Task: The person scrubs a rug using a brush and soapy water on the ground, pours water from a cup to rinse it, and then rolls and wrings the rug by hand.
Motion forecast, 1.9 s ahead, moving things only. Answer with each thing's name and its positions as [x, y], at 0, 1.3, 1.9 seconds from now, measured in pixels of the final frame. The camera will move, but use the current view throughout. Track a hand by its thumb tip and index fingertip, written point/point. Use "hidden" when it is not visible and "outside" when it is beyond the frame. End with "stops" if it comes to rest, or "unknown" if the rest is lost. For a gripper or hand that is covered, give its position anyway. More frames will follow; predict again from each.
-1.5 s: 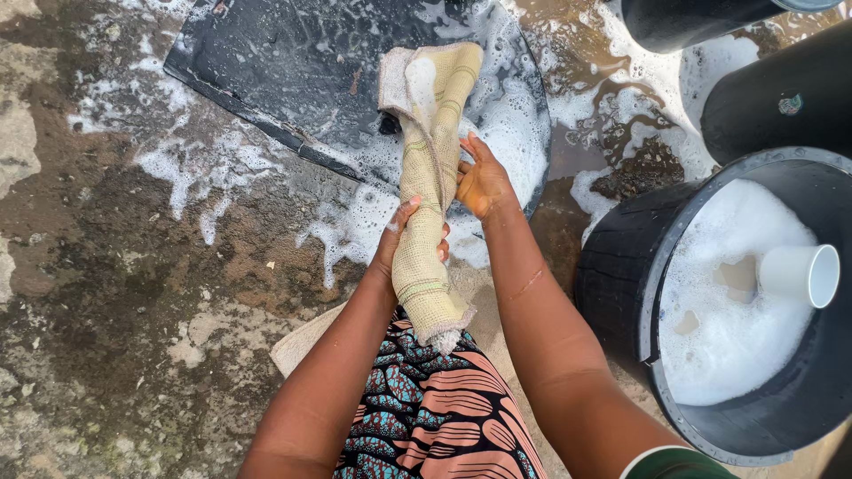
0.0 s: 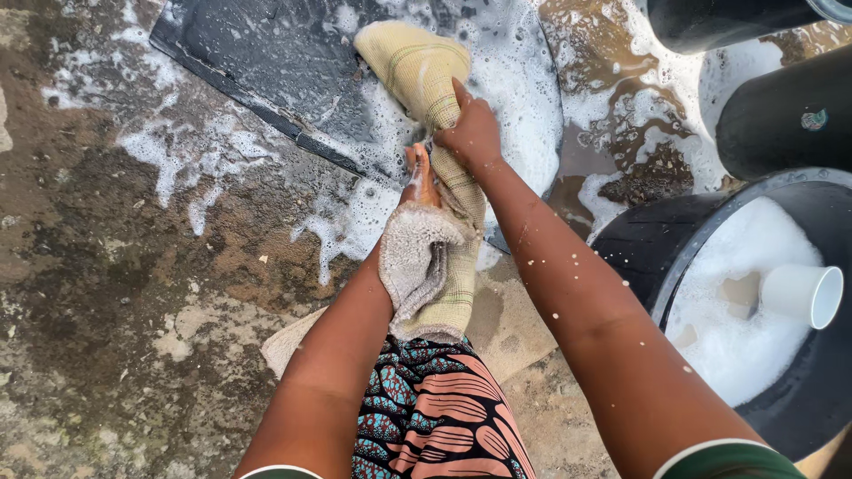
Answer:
rolled beige woven rug: [439, 180] [453, 214] [447, 222]
left hand: [417, 147]/[432, 146] [465, 193]/[472, 190] [441, 184]/[450, 162]
right hand: [437, 139]/[456, 75] [467, 86]/[464, 75] [441, 120]/[452, 51]

